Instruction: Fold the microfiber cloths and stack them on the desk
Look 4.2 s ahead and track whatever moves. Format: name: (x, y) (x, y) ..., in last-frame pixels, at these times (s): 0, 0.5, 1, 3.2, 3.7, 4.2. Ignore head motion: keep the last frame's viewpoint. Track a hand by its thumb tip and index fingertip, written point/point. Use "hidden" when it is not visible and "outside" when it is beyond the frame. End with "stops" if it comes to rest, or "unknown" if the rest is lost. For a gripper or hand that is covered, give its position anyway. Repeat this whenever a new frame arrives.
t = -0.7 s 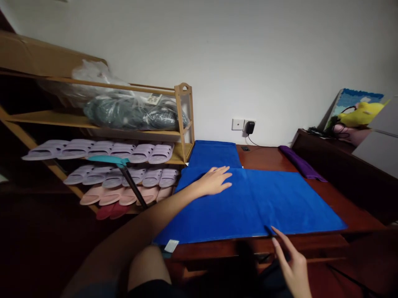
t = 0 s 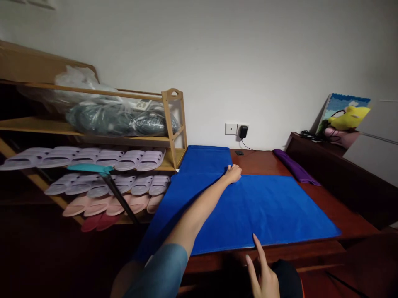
blue microfiber cloth: (243, 209) (246, 209) (245, 208) (252, 207) hidden (210, 241)
left hand: (241, 176)/(240, 175) (241, 172)/(241, 172) (241, 170)/(242, 171) (206, 150)/(206, 154) (127, 141)/(144, 160) (124, 151)/(131, 169)
right hand: (249, 259)/(256, 238) (253, 257)/(255, 239) (259, 258)/(255, 243) unknown

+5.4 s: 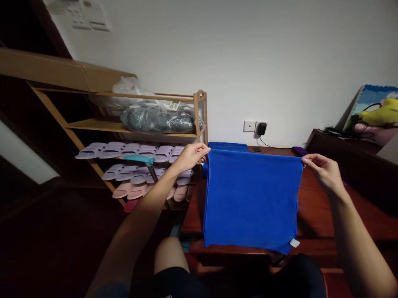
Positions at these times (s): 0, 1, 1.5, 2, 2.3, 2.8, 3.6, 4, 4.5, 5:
blue microfiber cloth: (252, 199) (246, 206) (246, 204) (245, 199) (244, 196) (242, 197) stops
left hand: (212, 150)/(209, 155) (221, 158)/(216, 163) (219, 161)/(214, 160) (219, 155)/(214, 157) (218, 156)/(215, 157) (218, 159)/(219, 156) (231, 172)/(228, 163) (232, 183)/(231, 170) (228, 219)/(232, 197) (223, 223)/(227, 200)
right hand: (302, 160)/(302, 160) (266, 164)/(269, 169) (268, 166)/(272, 169) (268, 158)/(271, 167) (265, 158)/(267, 165) (259, 160)/(262, 162) (246, 170)/(251, 164) (248, 181)/(250, 170) (253, 217)/(252, 196) (262, 224)/(261, 201)

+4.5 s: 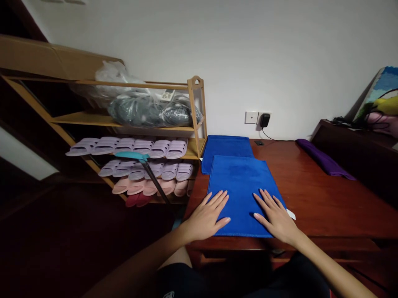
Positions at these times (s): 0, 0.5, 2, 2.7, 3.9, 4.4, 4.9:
blue microfiber cloth: (241, 193) (241, 193) (242, 197) (239, 190) (237, 201) (242, 214) (246, 215)
left hand: (230, 220)/(233, 196) (224, 225)/(228, 200) (217, 158)/(215, 156) (208, 146)/(207, 147) (207, 161)/(208, 161) (206, 167)/(207, 168) (199, 154)/(198, 155)
right hand: (256, 217)/(255, 194) (266, 224)/(265, 200) (261, 162)/(262, 162) (268, 152)/(266, 154) (256, 163)/(255, 166) (265, 171)/(263, 175) (290, 155)/(287, 158)

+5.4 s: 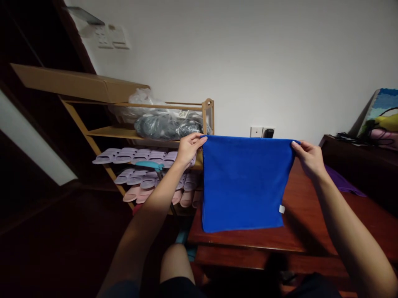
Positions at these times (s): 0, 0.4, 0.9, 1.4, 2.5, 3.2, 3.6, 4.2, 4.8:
blue microfiber cloth: (244, 182) (246, 169) (241, 171) (238, 179) (237, 166) stops
purple microfiber cloth: (341, 182) (341, 182) (341, 182) (341, 182) (341, 182) (341, 182) (341, 182) (341, 182) (328, 171)
left hand: (209, 139)/(206, 139) (212, 130)/(209, 131) (218, 134)/(215, 136) (220, 151)/(219, 149) (236, 187)/(234, 174) (231, 179)/(231, 169) unknown
right hand: (293, 144)/(289, 146) (289, 133)/(287, 138) (270, 137)/(273, 142) (256, 153)/(257, 153) (244, 180)/(246, 171) (239, 176)/(242, 168) (240, 175)/(242, 167) (267, 174)/(266, 168) (329, 187)/(335, 187)

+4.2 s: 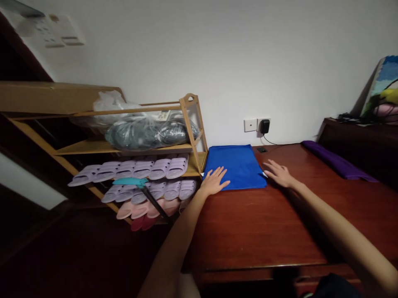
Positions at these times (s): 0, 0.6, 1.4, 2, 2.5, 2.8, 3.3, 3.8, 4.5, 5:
purple microfiber cloth: (337, 161) (336, 160) (345, 238) (303, 241) (283, 243) (278, 245) (275, 248) (270, 229) (276, 216) (287, 223)
left hand: (229, 182)/(227, 170) (229, 180)/(227, 169) (231, 179)/(231, 175) (261, 273)/(273, 240) (208, 236)/(222, 235) (213, 249)/(224, 238) (215, 218)/(219, 217) (226, 188)/(225, 191) (232, 186)/(230, 181) (242, 204)/(243, 203)
right hand: (268, 172)/(266, 164) (337, 177)/(343, 175) (279, 261)/(267, 236) (316, 237)/(308, 213) (324, 265)/(313, 244) (331, 267)/(321, 252) (336, 238)/(330, 227) (294, 188)/(292, 188) (295, 186)/(291, 185) (301, 178)/(299, 177)

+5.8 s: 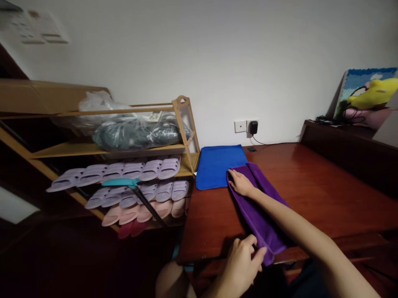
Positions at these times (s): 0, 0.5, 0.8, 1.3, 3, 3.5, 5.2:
purple microfiber cloth: (261, 211) (262, 215) (262, 213) (265, 211) (276, 214) (280, 212) (267, 205)
left hand: (265, 249)/(264, 254) (228, 193)/(229, 201) (229, 178)/(232, 178) (242, 190)/(239, 179) (228, 180)/(227, 175) (224, 177)/(220, 177) (196, 168)/(197, 169)
right hand: (232, 179)/(230, 168) (228, 185)/(231, 183) (240, 177)/(239, 178) (264, 177)/(262, 174) unknown

